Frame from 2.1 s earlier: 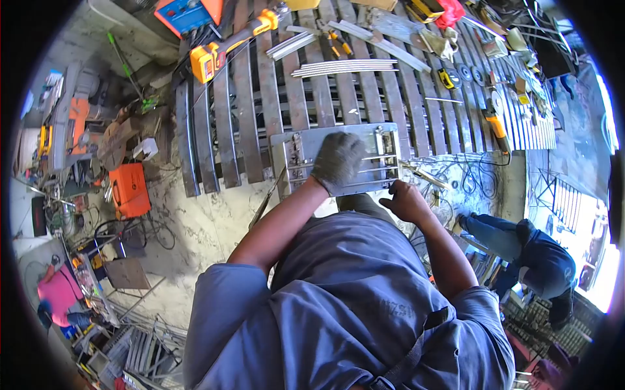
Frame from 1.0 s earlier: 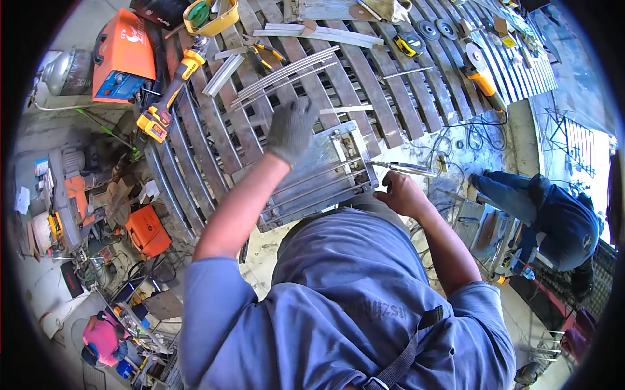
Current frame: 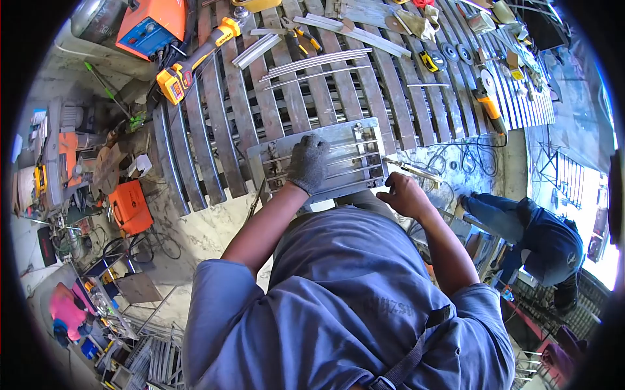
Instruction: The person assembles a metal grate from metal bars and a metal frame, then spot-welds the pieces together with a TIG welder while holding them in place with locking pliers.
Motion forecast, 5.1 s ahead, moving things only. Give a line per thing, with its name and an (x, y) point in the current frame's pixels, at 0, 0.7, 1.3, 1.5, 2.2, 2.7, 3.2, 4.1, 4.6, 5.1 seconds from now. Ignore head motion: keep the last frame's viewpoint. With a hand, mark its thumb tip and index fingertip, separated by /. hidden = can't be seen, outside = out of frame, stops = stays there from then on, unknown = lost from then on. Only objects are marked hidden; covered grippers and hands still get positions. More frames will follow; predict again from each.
thin steel rod: (315, 74) (315, 74) (315, 74) (315, 74) (314, 74) (320, 127) (318, 138) (316, 141) (317, 139) (320, 138)
left hand: (324, 159)/(328, 149) (322, 159)/(326, 149) (320, 157)/(326, 150) (323, 156)/(325, 152) (321, 78)/(319, 76) (324, 129)/(324, 121) (317, 143)/(318, 134) (317, 142)/(318, 136) (318, 137)/(317, 135) (339, 142)/(338, 123)
right hand: (378, 196)/(389, 187) (356, 173)/(363, 155) (336, 182)/(345, 145) (337, 184)/(346, 146) (357, 175)/(359, 149) (373, 171)/(376, 149) (345, 176)/(352, 137) (339, 182)/(348, 138) (337, 183)/(348, 139) (363, 176)/(364, 164)

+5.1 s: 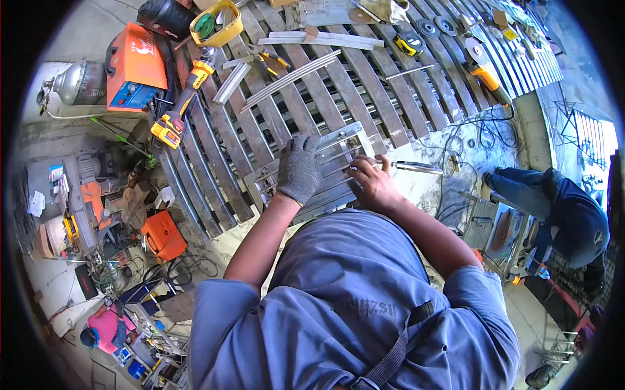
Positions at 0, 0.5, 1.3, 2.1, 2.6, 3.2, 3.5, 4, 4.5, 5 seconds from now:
left hand: (320, 158)/(315, 139) (329, 183)/(314, 149) (321, 188)/(290, 159) (333, 169)/(310, 143) (308, 149)/(308, 146) (335, 166)/(327, 151) (315, 160)/(314, 145) (305, 168)/(303, 158) (303, 160)/(301, 156) (302, 158)/(300, 154)
right hand: (352, 186)/(350, 173) (361, 168)/(361, 144) (341, 205)/(334, 184) (411, 251)/(419, 243) (440, 241)/(446, 235) (447, 228)/(448, 223) (450, 163)/(449, 157) (329, 164)/(320, 143) (318, 155)/(320, 152) (322, 154)/(318, 150)

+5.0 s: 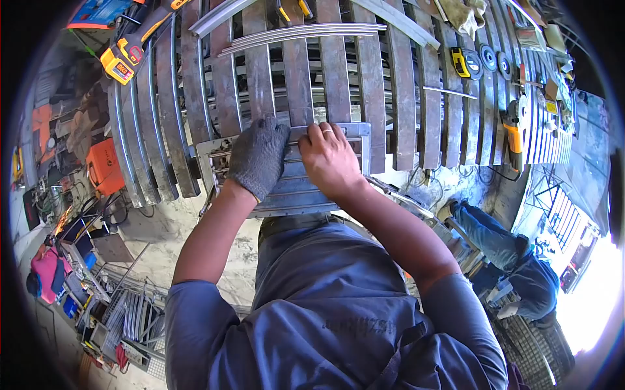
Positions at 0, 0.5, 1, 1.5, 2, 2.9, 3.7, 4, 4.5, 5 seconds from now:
left hand: (280, 144)/(280, 138) (297, 150)/(289, 131) (282, 156)/(294, 137) (287, 146)/(288, 138) (293, 153)/(301, 141) (295, 150)/(295, 140) (302, 147)/(287, 140) (302, 145)/(287, 141) (302, 147)/(307, 138) (320, 151)/(328, 140)
right hand: (309, 151)/(306, 142) (416, 130)/(423, 138) (419, 122)/(424, 130) (418, 123)/(424, 129) (419, 122)/(425, 129) (419, 120)/(424, 130) (419, 121)/(424, 131) (420, 122)/(426, 131) (418, 121)/(424, 128) (418, 121)/(424, 126)

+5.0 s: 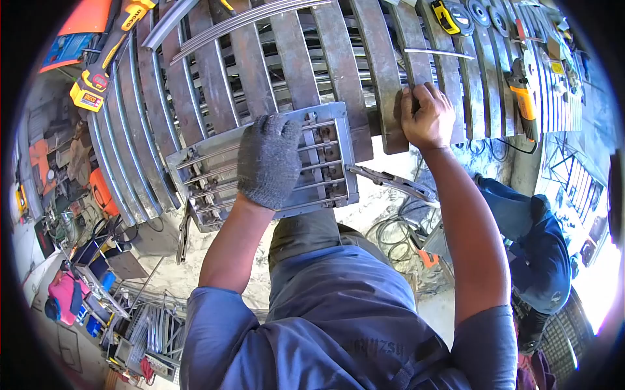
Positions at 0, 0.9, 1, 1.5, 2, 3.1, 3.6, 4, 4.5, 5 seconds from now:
left hand: (288, 144)/(296, 130) (290, 135)/(291, 122) (285, 140)/(290, 128) (285, 141)/(286, 127) (324, 129)/(317, 122) (295, 138)/(282, 109) (322, 131)/(297, 121) (324, 129)/(300, 126) (314, 140)/(291, 120) (266, 250)/(238, 226)
right hand: (405, 92)/(414, 97) (405, 92)/(414, 99) (405, 92)/(414, 99) (407, 92)/(415, 100) (406, 90)/(415, 100) (407, 93)/(414, 100) (406, 93)/(415, 100) (407, 93)/(414, 99) (406, 93)/(414, 99) (409, 109)/(413, 109)

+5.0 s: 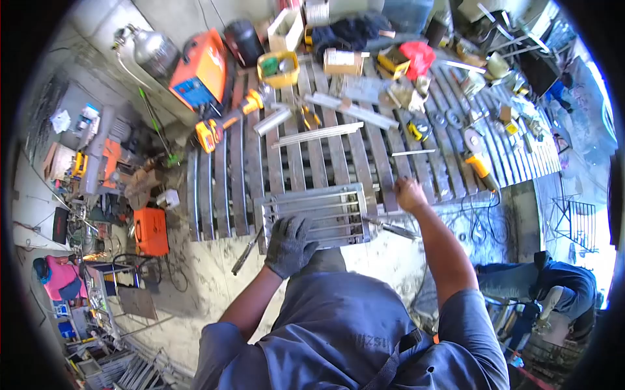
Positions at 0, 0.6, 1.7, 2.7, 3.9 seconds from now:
left hand: (316, 244)/(307, 221) (324, 283)/(315, 262) (332, 230)/(317, 193) stops
right hand: (396, 185)/(398, 186) (416, 278)/(417, 277) (394, 318)/(399, 318) (383, 172)/(383, 159) (313, 116)/(316, 106)

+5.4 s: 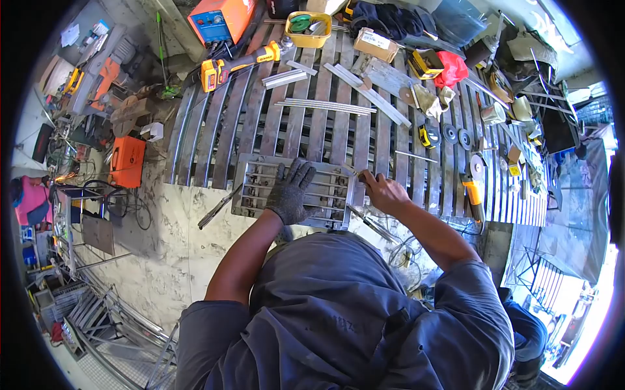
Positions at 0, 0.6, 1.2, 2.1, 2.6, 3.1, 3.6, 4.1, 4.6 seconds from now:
yellow-and-black handled pliers: (365, 179) (349, 197) (346, 199) (384, 156) stops
left hand: (318, 208)/(311, 168) (318, 209)/(311, 167) (319, 209)/(310, 167) (325, 176)/(328, 168) (320, 173)/(318, 171) (337, 174)/(340, 167) (345, 175)/(353, 171) (346, 177)/(352, 172) (305, 224)/(309, 208)
right hand: (365, 190)/(364, 173) (359, 205)/(350, 186) (358, 202)/(349, 187) (384, 167)/(394, 153) stops

